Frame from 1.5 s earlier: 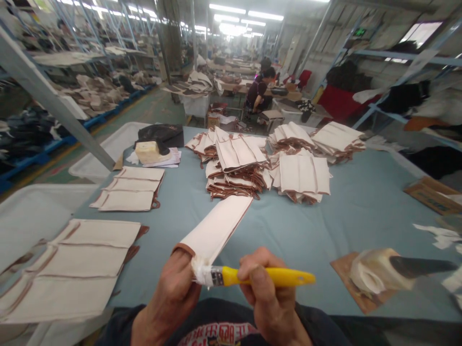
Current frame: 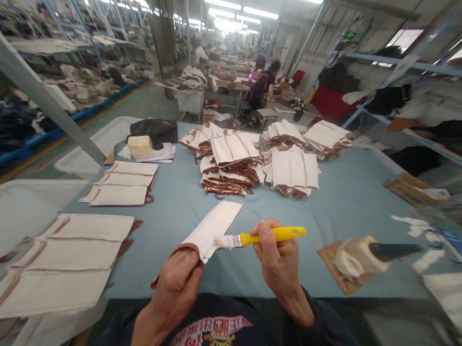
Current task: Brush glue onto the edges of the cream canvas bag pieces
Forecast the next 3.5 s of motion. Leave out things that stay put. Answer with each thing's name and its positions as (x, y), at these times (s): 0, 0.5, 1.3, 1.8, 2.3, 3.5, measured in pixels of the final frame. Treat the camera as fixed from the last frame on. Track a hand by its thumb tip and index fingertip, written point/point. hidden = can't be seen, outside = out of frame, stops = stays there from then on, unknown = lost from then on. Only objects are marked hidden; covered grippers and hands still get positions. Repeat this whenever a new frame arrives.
yellow-handled glue brush: (258, 237) (255, 250) (245, 249) (271, 292) (229, 305) (254, 210)
cream canvas bag piece with brown lining: (208, 234) (224, 276) (219, 281) (224, 286) (223, 253) (225, 257)
left hand: (194, 257)/(203, 271) (216, 268)/(223, 257) (214, 273)/(220, 266) (216, 273)/(226, 259) (216, 261)/(224, 260) (198, 258)/(207, 265)
right hand: (262, 221)/(252, 241) (253, 236)/(240, 250) (243, 241)/(233, 255) (257, 290)/(248, 293) (216, 308)/(208, 308) (255, 205)/(245, 205)

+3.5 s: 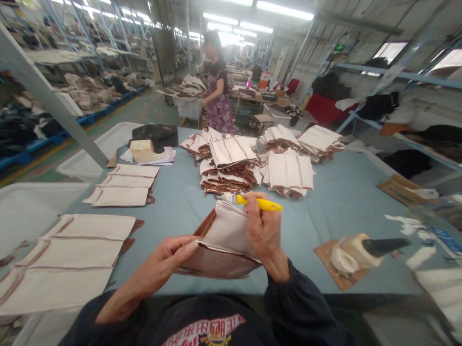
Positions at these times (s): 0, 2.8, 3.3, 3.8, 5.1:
yellow-handled glue brush: (251, 202) hidden (368, 275) (332, 236) (248, 221)
cream canvas bag piece with brown lining: (225, 243) hidden hidden (239, 228) (209, 219)

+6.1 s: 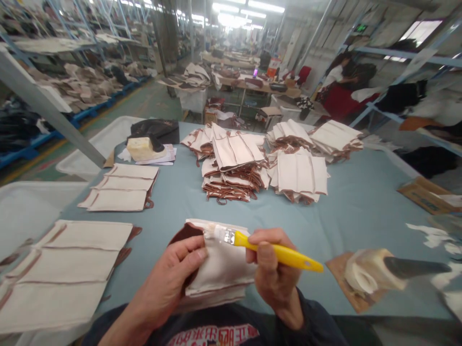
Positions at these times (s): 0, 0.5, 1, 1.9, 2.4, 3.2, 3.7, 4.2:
yellow-handled glue brush: (258, 247) (260, 251) (236, 222) (277, 240) (272, 278) (270, 266) (268, 295) (291, 310)
cream canvas bag piece with brown lining: (220, 266) (218, 270) (215, 272) (216, 272) (207, 261) (216, 291) (223, 311) (237, 333)
left hand: (215, 252)/(224, 245) (212, 252)/(220, 232) (218, 256)/(227, 236) (206, 272)/(210, 288) (202, 278)/(213, 285) (205, 268)/(214, 265) (216, 294)/(224, 283) (221, 301)/(229, 290)
right hand: (263, 241)/(249, 246) (260, 258)/(245, 257) (235, 222)/(229, 220) (281, 227)/(265, 233) (271, 275)/(251, 286) (283, 245)/(266, 265) (277, 302)/(257, 300) (287, 308)/(268, 306)

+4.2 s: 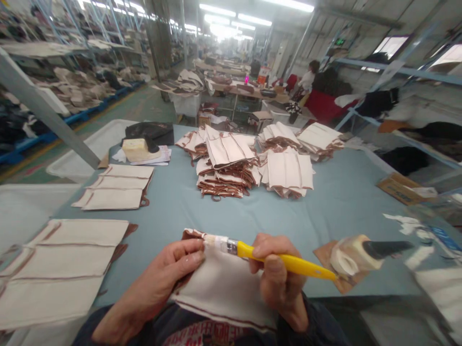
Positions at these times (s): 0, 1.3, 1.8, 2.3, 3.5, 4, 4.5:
yellow-handled glue brush: (266, 256) (278, 255) hidden hidden (251, 222) (240, 225) (221, 230)
cream canvas bag piece with brown lining: (225, 284) (208, 263) (209, 248) (213, 246) (222, 254) (209, 251) (195, 260)
left hand: (212, 257)/(220, 257) (196, 275)/(205, 288) (198, 268)/(208, 280) (204, 262)/(210, 275) (206, 242)/(213, 248) (190, 243)/(198, 248) (173, 254)/(187, 253)
right hand: (263, 253)/(249, 256) (276, 246)/(260, 255) unknown

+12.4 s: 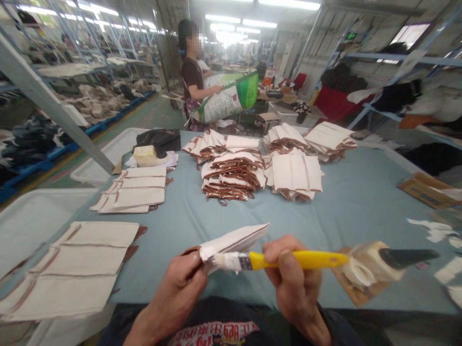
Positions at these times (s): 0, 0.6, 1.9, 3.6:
yellow-handled glue brush: (246, 293) (275, 250) (261, 215) hidden
cream canvas bag piece with brown lining: (230, 244) (232, 268) (240, 257) (227, 261)
left hand: (205, 263)/(210, 279) (217, 260)/(227, 261) (218, 259)/(225, 263) (223, 256)/(229, 261)

